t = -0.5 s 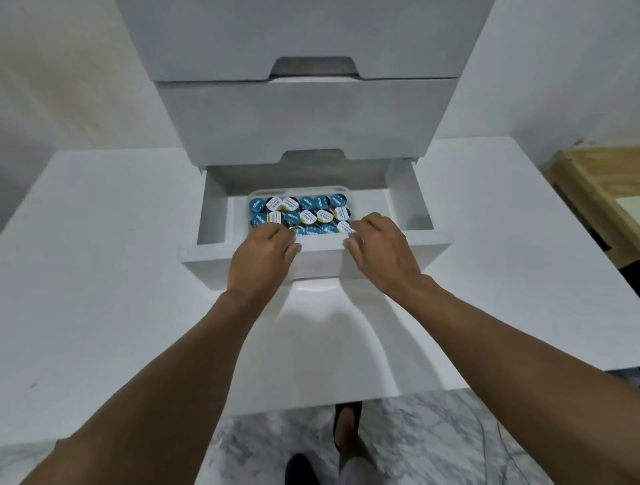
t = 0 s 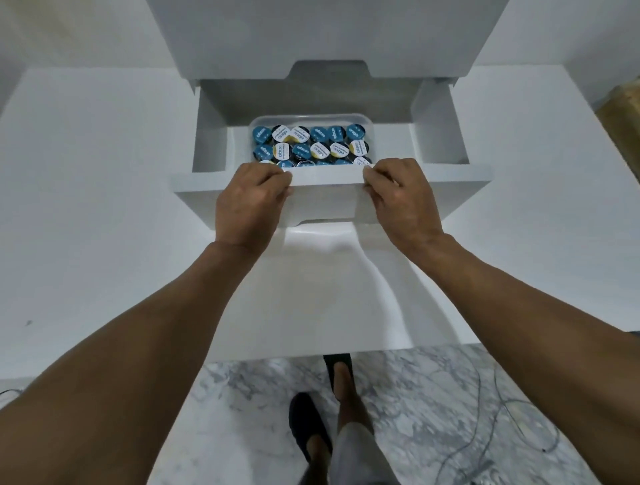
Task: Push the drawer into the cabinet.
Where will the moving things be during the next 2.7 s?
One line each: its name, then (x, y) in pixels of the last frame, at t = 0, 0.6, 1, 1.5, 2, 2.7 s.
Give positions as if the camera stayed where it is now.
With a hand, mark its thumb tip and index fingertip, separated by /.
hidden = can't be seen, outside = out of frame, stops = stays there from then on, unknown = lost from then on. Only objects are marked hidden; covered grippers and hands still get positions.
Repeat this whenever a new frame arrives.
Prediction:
white drawer: (328, 175) (325, 125) (324, 117) (325, 111) (325, 106) (327, 104)
left hand: (288, 189)/(283, 177) (282, 118)/(280, 111) (287, 118)/(266, 57) (290, 110)/(258, 33) (292, 103)/(257, 39) (280, 90)/(255, 35)
right hand: (375, 182)/(372, 176) (368, 116)/(373, 112) (362, 122)/(382, 67) (362, 115)/(391, 43) (358, 106)/(389, 43) (407, 80)/(393, 40)

